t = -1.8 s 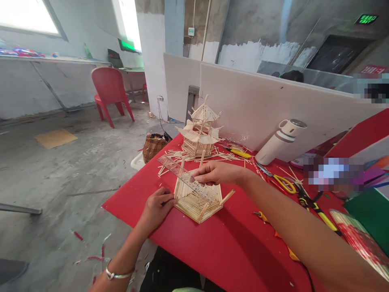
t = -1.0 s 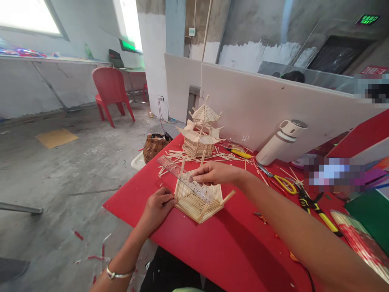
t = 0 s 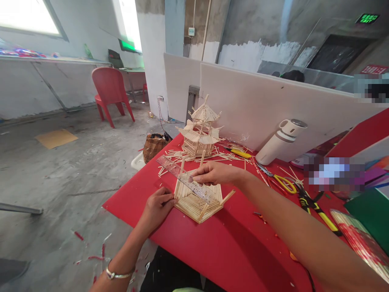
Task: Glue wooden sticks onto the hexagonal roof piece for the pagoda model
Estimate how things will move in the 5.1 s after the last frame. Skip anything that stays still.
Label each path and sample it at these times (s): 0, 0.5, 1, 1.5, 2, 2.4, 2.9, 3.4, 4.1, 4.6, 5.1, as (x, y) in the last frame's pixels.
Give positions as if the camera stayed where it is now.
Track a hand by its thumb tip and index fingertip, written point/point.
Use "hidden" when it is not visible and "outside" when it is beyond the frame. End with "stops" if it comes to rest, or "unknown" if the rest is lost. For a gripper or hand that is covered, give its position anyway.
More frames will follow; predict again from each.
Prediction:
clear plastic ruler: (185, 179) (185, 179) (185, 179) (185, 179) (184, 165) (165, 208) (177, 179) (190, 173) (189, 178) stops
left hand: (176, 199)/(178, 204) (177, 199)/(178, 203) (176, 199)/(177, 204) (176, 198)/(177, 204) (177, 199)/(177, 203) (153, 191)/(165, 201) (186, 192)/(184, 200) (181, 200)/(179, 195) (178, 198)/(180, 199) stops
right hand: (194, 182)/(189, 184) (193, 182)/(189, 184) (193, 181)/(188, 183) (193, 181)/(189, 183) (196, 175)/(199, 179) (204, 162)/(194, 162) (199, 204)/(198, 201) (194, 178)/(201, 182) (193, 181)/(201, 186) stops

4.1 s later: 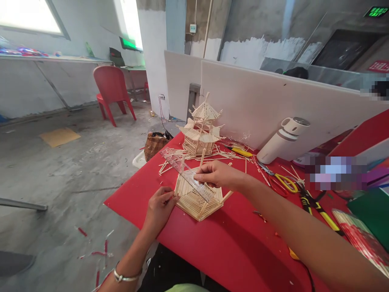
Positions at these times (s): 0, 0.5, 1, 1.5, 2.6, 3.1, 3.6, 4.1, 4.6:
clear plastic ruler: (188, 176) (185, 176) (186, 178) (186, 177) (185, 167) stops
right hand: (193, 179)/(200, 184) (191, 181)/(200, 186) (191, 182)/(198, 186) (192, 182)/(199, 186) (187, 164)/(189, 166) stops

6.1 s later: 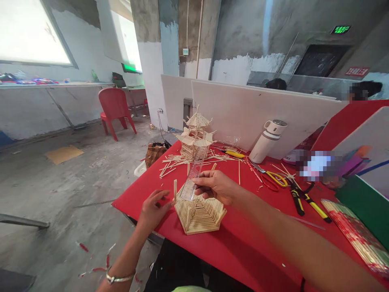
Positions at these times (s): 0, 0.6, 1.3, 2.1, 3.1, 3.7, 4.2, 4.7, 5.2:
clear plastic ruler: (194, 174) (184, 174) (187, 170) (188, 170) (207, 171) (211, 173) stops
hexagonal wooden stick piece: (199, 208) (197, 208) (197, 206) (197, 205) (208, 214) (212, 214) stops
left hand: (173, 201)/(170, 195) (177, 197)/(178, 197) (176, 198)/(179, 198) (176, 198)/(180, 198) (185, 226)/(187, 215) (193, 192)/(195, 187) (194, 192)/(195, 196) stops
right hand: (192, 180)/(195, 181) (185, 179)/(186, 178) (189, 172)/(190, 172) (188, 172)/(190, 173) (205, 177)/(207, 178) (208, 179)/(210, 179) stops

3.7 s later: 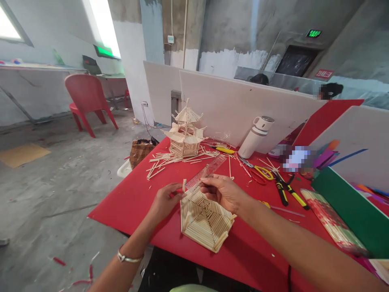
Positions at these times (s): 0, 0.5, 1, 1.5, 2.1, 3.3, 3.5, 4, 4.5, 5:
left hand: (186, 194)/(187, 188) (186, 194)/(187, 198) (186, 195)/(187, 199) (186, 195)/(186, 200) (186, 195)/(187, 199) (187, 192)/(183, 202) stops

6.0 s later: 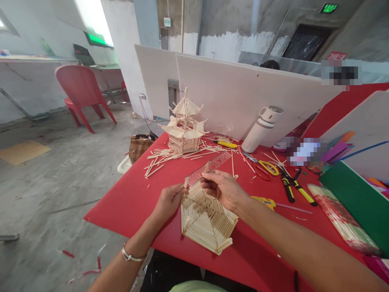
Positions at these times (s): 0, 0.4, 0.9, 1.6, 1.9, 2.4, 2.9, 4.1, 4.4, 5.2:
clear plastic ruler: (208, 169) (208, 169) (208, 169) (208, 168) (208, 168) (211, 169) (231, 177) (240, 178) stops
right hand: (204, 174)/(206, 176) (204, 174)/(207, 175) (205, 173)/(207, 174) (205, 173)/(207, 175) (205, 173)/(207, 175) (206, 175)/(208, 176) (216, 168)/(213, 173) (221, 172)/(220, 179) stops

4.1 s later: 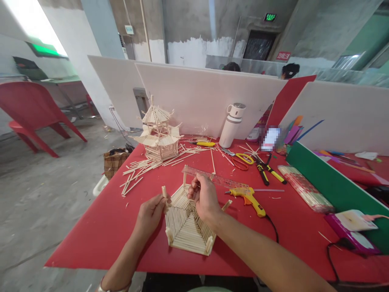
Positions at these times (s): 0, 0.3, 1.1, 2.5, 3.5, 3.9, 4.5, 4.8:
clear plastic ruler: (215, 178) (216, 178) (216, 178) (218, 169) (218, 169) (218, 169) (218, 169) (212, 172)
hexagonal wooden stick piece: (190, 217) (190, 217) (190, 218) (194, 216) (190, 205) (187, 201) (185, 202) (184, 203)
left hand: (165, 199)/(167, 207) (164, 200)/(167, 207) (165, 200)/(167, 207) (166, 199)/(171, 203) (164, 215)/(166, 218) (163, 215)/(164, 215) stops
right hand: (197, 175)/(197, 182) (197, 174)/(197, 182) (198, 173)/(198, 182) (248, 219)/(251, 225) (219, 216)/(216, 213) (224, 211)/(221, 208) (215, 166)/(224, 167) (216, 165)/(222, 167)

